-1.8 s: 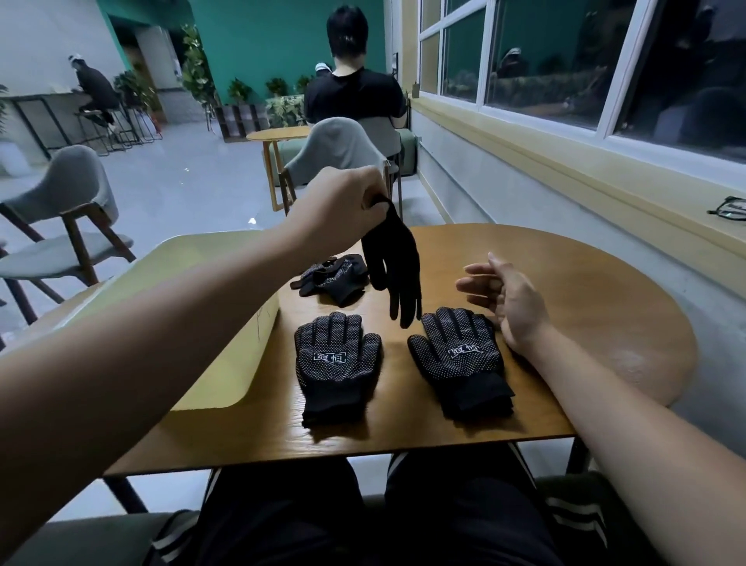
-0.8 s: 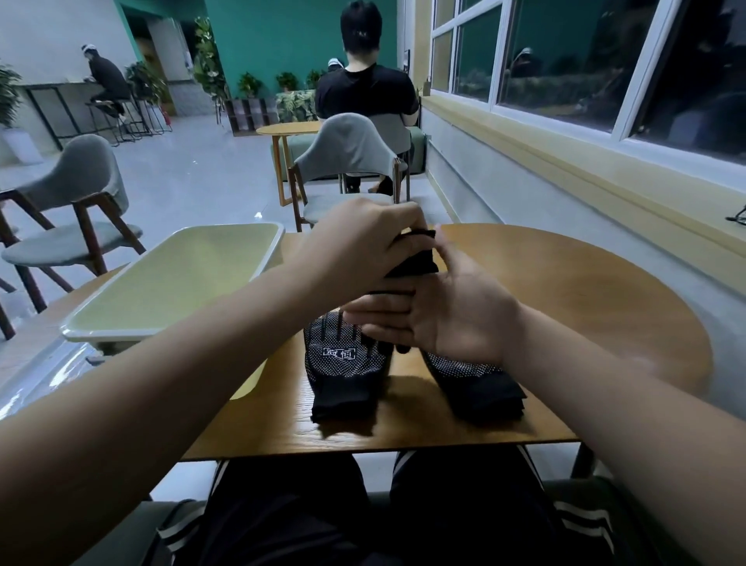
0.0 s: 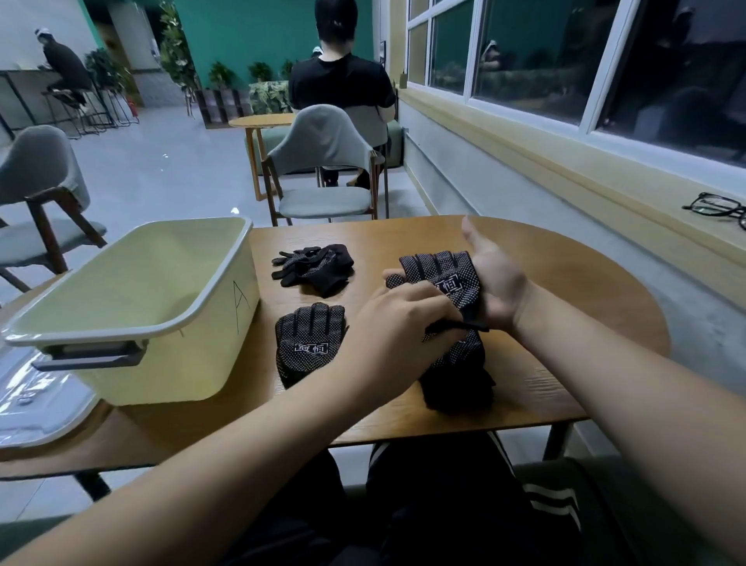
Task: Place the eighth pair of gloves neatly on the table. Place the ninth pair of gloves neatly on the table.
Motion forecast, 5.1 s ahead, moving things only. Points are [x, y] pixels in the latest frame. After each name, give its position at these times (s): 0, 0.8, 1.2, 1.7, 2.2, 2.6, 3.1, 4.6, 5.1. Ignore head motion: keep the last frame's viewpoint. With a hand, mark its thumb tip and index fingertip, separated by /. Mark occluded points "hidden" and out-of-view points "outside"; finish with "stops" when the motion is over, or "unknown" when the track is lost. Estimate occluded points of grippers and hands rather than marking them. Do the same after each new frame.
black dotted glove: [445, 289] [447, 329] [448, 335] [448, 341] [402, 336] stops
black dotted glove: [326, 268] [326, 268] [326, 268] [326, 268] [326, 268] [326, 268] [326, 268] [301, 243] [294, 258]
left hand: [461, 329]/[456, 323] [462, 383]/[464, 370] [467, 380]/[464, 374] [441, 378]/[446, 365] [350, 365]/[354, 349] [355, 369]/[356, 339] [316, 345]/[323, 337] [304, 341]/[309, 336] [306, 338]/[304, 321]
right hand: [452, 213]/[387, 273] [454, 248]/[402, 299] [460, 240]/[424, 276] [431, 290]/[427, 277] [412, 364]/[422, 317] [405, 346]/[417, 307] [360, 296]/[364, 285] [332, 206]/[342, 221] [318, 215]/[316, 213]

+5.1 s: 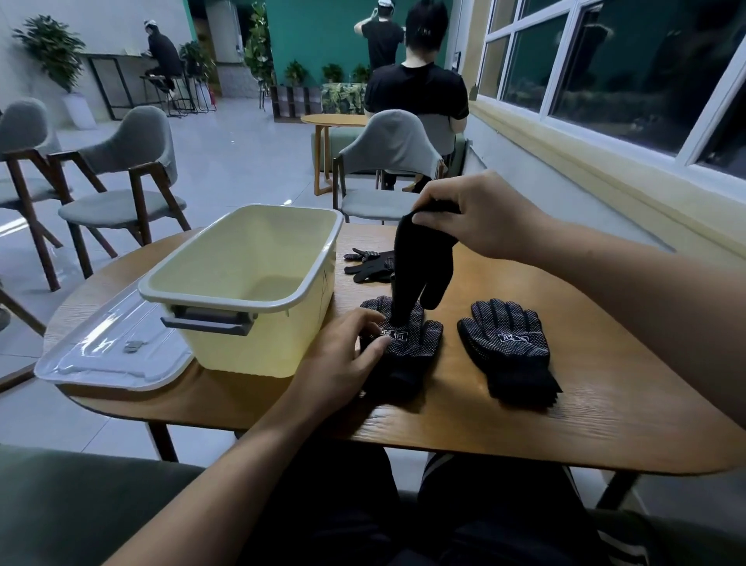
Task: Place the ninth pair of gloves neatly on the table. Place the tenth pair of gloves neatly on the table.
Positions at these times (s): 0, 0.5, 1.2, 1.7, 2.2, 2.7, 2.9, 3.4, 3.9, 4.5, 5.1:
black dotted glove: [421, 259] [433, 286] [440, 291] [409, 276] [432, 247] [419, 285] [414, 301] [405, 327] [402, 330] [408, 339] [401, 342]
left hand: [387, 336]/[386, 319] [419, 312]/[388, 257] [439, 259]/[441, 257] [429, 230]/[431, 228] [432, 245]/[429, 238] [408, 323]/[413, 315] [406, 346]/[408, 338] [399, 371]/[402, 363] [401, 372]/[403, 365] [384, 361]/[398, 344] [376, 354]/[392, 342]
right hand: [421, 219]/[418, 217] [417, 250]/[414, 246] [419, 241]/[446, 229] [468, 203]/[438, 303] [455, 213]/[378, 266] [447, 220]/[378, 262] [440, 231]/[379, 268] [428, 253]/[385, 285] [417, 247]/[386, 286] [404, 236]/[393, 257] [416, 277]/[411, 269]

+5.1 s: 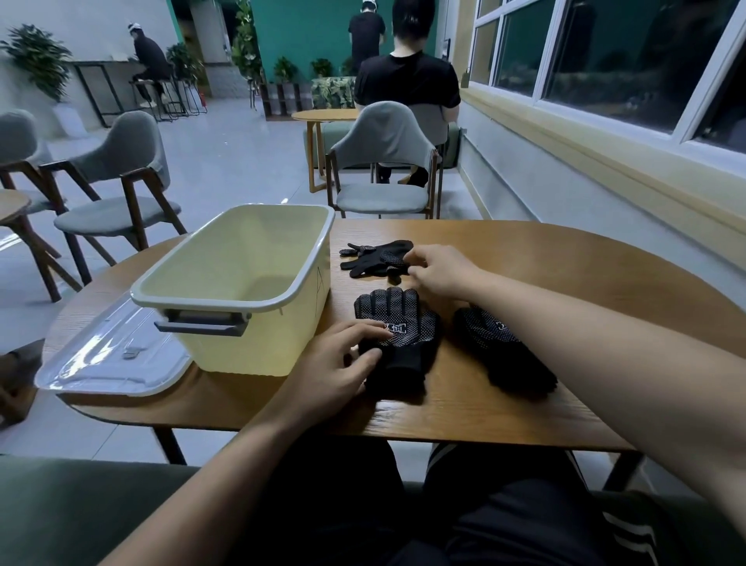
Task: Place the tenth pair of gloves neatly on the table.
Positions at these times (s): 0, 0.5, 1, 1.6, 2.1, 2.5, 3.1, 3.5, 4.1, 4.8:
black dotted glove: [380, 258] [380, 258] [377, 259] [385, 257] [399, 232] [392, 249] [381, 282] [396, 275] [391, 261] [432, 271]
left hand: [374, 348]/[390, 335] [371, 343]/[385, 332] [373, 342]/[385, 334] [374, 341]/[383, 337] [374, 339]/[382, 332] [371, 333]/[371, 310] [376, 302]/[376, 295] [380, 292]/[383, 274] [381, 259]/[372, 252] [371, 243]/[362, 260]
right hand: [412, 269]/[407, 262] [404, 269]/[401, 253] [392, 269]/[399, 267] [405, 227]/[404, 230] [418, 183]/[420, 191] [412, 209]/[411, 211] [408, 241]/[405, 240] [425, 247]/[412, 235] [406, 295]/[421, 262] [421, 242]/[429, 237]

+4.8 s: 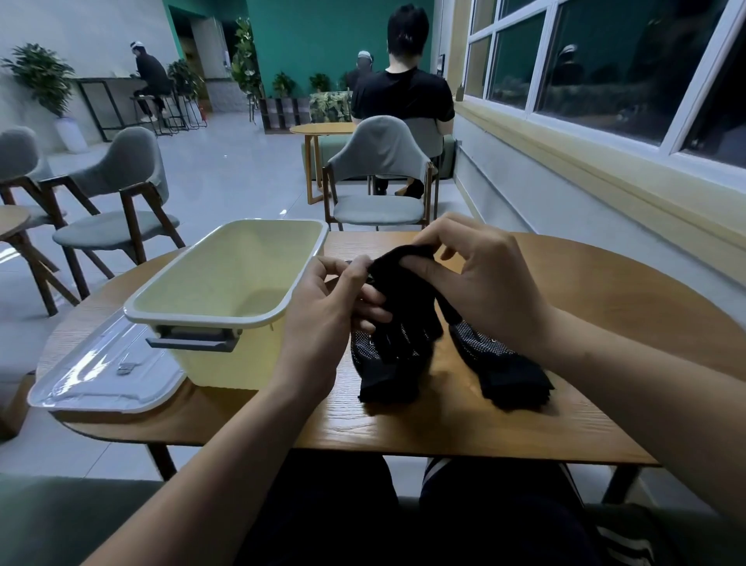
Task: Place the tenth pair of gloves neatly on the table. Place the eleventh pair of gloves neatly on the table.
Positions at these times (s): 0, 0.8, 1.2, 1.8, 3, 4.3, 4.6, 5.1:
black dotted glove: [404, 298] [419, 298] [393, 278] [411, 264] [392, 329] [391, 337] [391, 344] [391, 344]
left hand: [362, 259]/[353, 276] [403, 249]/[405, 241] [393, 232]/[394, 229] [403, 268]/[406, 258] [388, 372]/[390, 366] [390, 375]/[403, 348] [385, 374]/[401, 350] [373, 355]/[383, 344]
right hand: [411, 258]/[418, 253] [416, 234]/[421, 236] [463, 194]/[433, 261] [434, 220]/[356, 274] [430, 242]/[370, 286] [426, 227]/[403, 255] [418, 238]/[406, 257] [408, 283]/[397, 274]

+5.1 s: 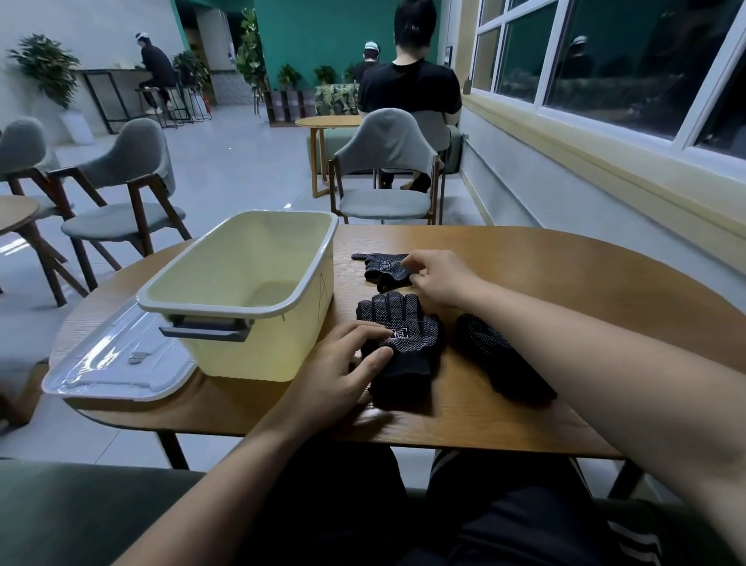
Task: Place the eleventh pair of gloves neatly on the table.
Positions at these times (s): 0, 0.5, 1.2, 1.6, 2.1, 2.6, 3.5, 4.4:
black dotted glove: [386, 270] [391, 272] [407, 262] [415, 267] [431, 279] [442, 272] [478, 244] [540, 262]
left hand: [384, 347]/[393, 337] [382, 344]/[390, 338] [378, 338]/[391, 340] [397, 329]/[372, 277] [431, 266]/[416, 230] [436, 256]/[446, 247] [471, 204]/[458, 220] [508, 298]/[509, 287]
right hand: [417, 277]/[406, 268] [425, 285]/[408, 276] [414, 240]/[415, 242] [421, 245]/[408, 251] [421, 249]/[396, 223] [438, 221]/[428, 204] [521, 202]/[431, 261] [561, 197]/[471, 246]

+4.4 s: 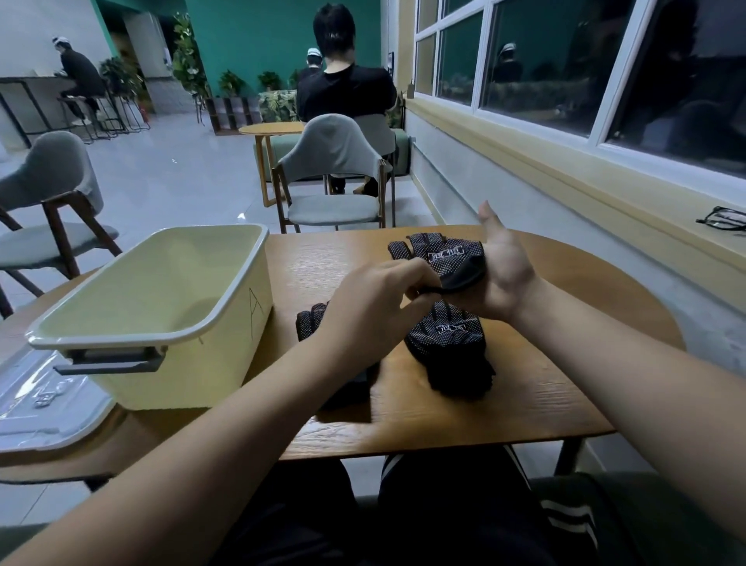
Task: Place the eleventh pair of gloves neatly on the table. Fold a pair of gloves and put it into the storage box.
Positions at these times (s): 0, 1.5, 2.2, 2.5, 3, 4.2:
black dotted glove: [317, 323] [317, 323] [337, 347] [336, 338] [334, 290] [328, 273]
black dotted glove: [446, 263] [451, 330] [445, 330] [435, 322] [406, 283] [394, 267]
stack of black gloves: hidden hidden [345, 375] [345, 365] [344, 311] [338, 292]
stack of black gloves: hidden hidden [440, 359] [430, 351] [399, 305] [385, 287]
left hand: [432, 298]/[432, 288] [442, 363]/[436, 352] [341, 396]/[342, 376] [334, 382]/[345, 369] [336, 316]/[345, 307] [326, 299]/[328, 288]
right hand: [475, 197]/[396, 250] [451, 254]/[443, 265] [453, 370]/[449, 352] [442, 358]/[436, 346] [406, 308]/[406, 303] [393, 307]/[380, 284]

